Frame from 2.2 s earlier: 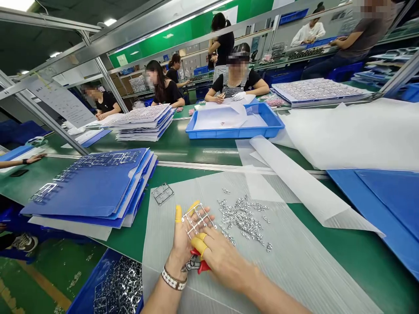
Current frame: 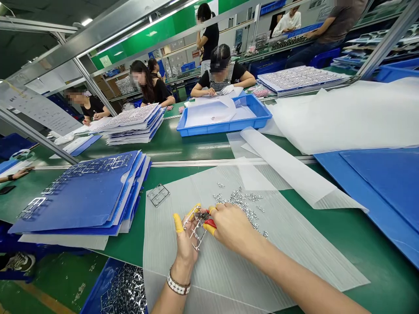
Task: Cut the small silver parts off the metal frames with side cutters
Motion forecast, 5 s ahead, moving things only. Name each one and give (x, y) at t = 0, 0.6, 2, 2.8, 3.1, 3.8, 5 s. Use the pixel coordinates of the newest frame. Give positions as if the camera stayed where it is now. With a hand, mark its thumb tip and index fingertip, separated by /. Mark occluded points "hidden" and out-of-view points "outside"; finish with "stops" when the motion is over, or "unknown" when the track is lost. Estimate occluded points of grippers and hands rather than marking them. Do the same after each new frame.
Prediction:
red-handled side cutters: (208, 219) (210, 219) (214, 222) (207, 224) (207, 223) (207, 224) (199, 232)
silver metal frame: (196, 228) (196, 229) (189, 224) (191, 224) (190, 223) (189, 224) (186, 219)
left hand: (177, 213)/(200, 206) (176, 213)/(200, 206) (168, 211)/(191, 203) (171, 212)/(194, 204) (169, 211)/(193, 204) (167, 212)/(192, 204) (165, 211)/(187, 202)
right hand: (206, 220)/(212, 217) (209, 221)/(215, 216) (213, 224)/(219, 219) (208, 226)/(214, 221) (208, 226)/(213, 221) (207, 226)/(213, 220) (201, 233)/(205, 228)

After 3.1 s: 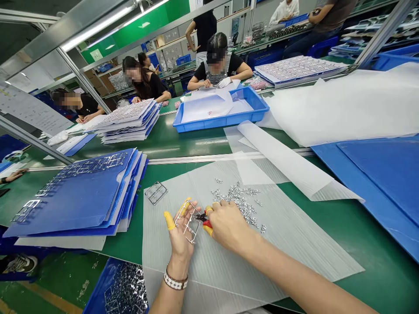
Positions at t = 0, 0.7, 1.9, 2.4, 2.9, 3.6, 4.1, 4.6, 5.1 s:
red-handled side cutters: (205, 220) (205, 220) (198, 228) (218, 223) (202, 219) (202, 208) (196, 215) (196, 213) (209, 202)
silver metal frame: (189, 221) (187, 221) (184, 217) (148, 236) hidden hidden hidden hidden hidden
small silver part: hidden hidden hidden hidden hidden (187, 222) (185, 218) (178, 218) (190, 214)
left hand: (167, 209)/(191, 201) (165, 210)/(190, 201) (162, 209)/(185, 199) (124, 231)/(151, 215) unknown
right hand: (206, 222)/(212, 217) (205, 223)/(211, 216) (200, 229)/(203, 224) (220, 225)/(221, 222) (207, 220)/(201, 217) (205, 211)/(201, 209) (203, 214)/(199, 213) (201, 214)/(198, 212) (201, 206)/(200, 198)

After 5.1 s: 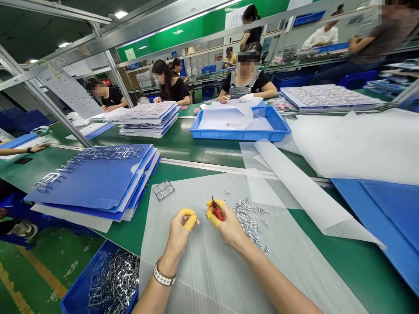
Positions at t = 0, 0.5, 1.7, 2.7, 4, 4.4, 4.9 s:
red-handled side cutters: (217, 210) (226, 217) (226, 226) (231, 223) (208, 212) (218, 216) (246, 223)
small silver part: (196, 217) (208, 217) (210, 220) (213, 221) (197, 215) (207, 217) hidden
left hand: (196, 215)/(195, 215) (207, 215)/(205, 213) (208, 221)/(210, 218) (210, 219)/(211, 216) (195, 215)/(195, 213) (204, 214)/(205, 215) (162, 197)/(165, 196)
right hand: (208, 211)/(208, 204) (216, 214)/(215, 206) (229, 228)/(224, 224) (234, 226)/(230, 221) (198, 214)/(199, 203) (212, 216)/(211, 205) (244, 226)/(242, 219)

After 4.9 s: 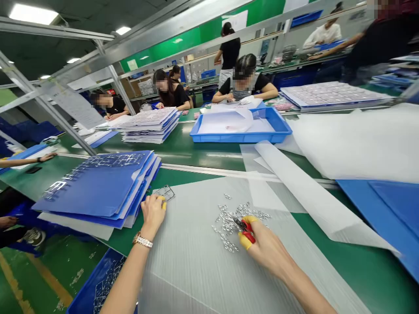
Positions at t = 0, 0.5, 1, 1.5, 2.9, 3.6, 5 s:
red-handled side cutters: (245, 229) (245, 237) (222, 234) (211, 230) (211, 228) (211, 228) (202, 235)
silver metal frame: (164, 194) (166, 195) (196, 245) (191, 235) (197, 233) (198, 235) (194, 230)
left hand: (162, 203)/(165, 202) (163, 205)/(163, 204) (180, 227)/(189, 226) (174, 213)/(196, 212) (184, 217)/(204, 214) (185, 215)/(206, 216) (179, 217)/(199, 212)
right hand: (244, 231)/(242, 225) (237, 234)/(233, 226) (208, 234)/(212, 235) (212, 232)/(210, 228) (209, 229)/(214, 227) (214, 229)/(216, 228) (203, 234)/(206, 231)

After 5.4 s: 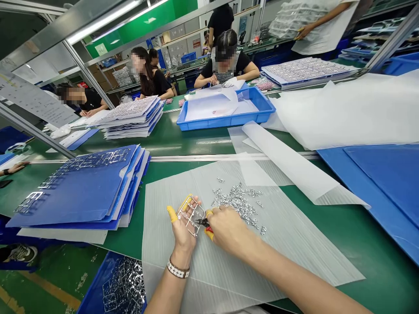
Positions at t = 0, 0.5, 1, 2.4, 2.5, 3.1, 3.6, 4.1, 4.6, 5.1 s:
red-handled side cutters: (206, 224) (203, 225) (202, 225) (211, 207) (214, 200) (213, 221) (207, 222) (204, 221) (204, 221) (208, 213)
silver metal frame: (191, 215) (192, 215) (192, 215) (190, 216) (194, 213) (196, 206) (192, 215) (194, 219) stops
left hand: (170, 204)/(192, 197) (171, 206)/(191, 196) (172, 206)/(192, 197) (173, 216)/(190, 197) (190, 230)/(194, 201) (177, 206)/(181, 194) (170, 202)/(194, 194) (177, 207)/(198, 198) (179, 208)/(198, 199) (175, 207)/(197, 199)
right hand: (209, 225)/(212, 221) (207, 227)/(209, 222) (207, 226)/(208, 223) (207, 210)/(212, 212) (203, 204)/(208, 210) (207, 219)/(205, 218) (206, 225)/(204, 218) (204, 222)/(207, 218) (204, 223)/(208, 218) (207, 215)/(213, 212)

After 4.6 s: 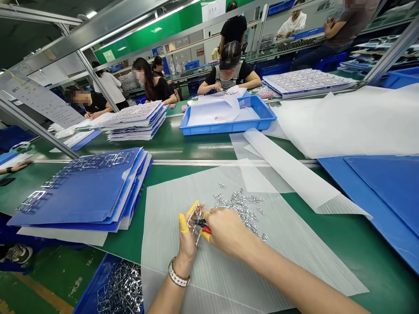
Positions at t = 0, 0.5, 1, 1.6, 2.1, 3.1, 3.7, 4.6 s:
red-handled side cutters: (204, 226) (209, 217) (209, 216) (206, 224) (205, 222) (204, 222) (199, 229) (198, 229)
silver metal frame: (195, 223) (195, 226) (196, 225) (188, 222) (189, 222) (188, 221) (185, 219) (186, 218)
left hand: (180, 212)/(199, 204) (177, 211)/(198, 203) (179, 211)/(200, 204) (167, 208)/(190, 200) (168, 209)/(192, 201) (168, 212)/(191, 202) (163, 210)/(187, 199) (165, 210)/(186, 199)
right hand: (205, 227)/(208, 223) (208, 220)/(213, 217) (207, 218)/(209, 212) (206, 226)/(211, 222) (205, 225)/(211, 222) (205, 224)/(210, 222) (200, 231)/(206, 226) (199, 233)/(203, 228)

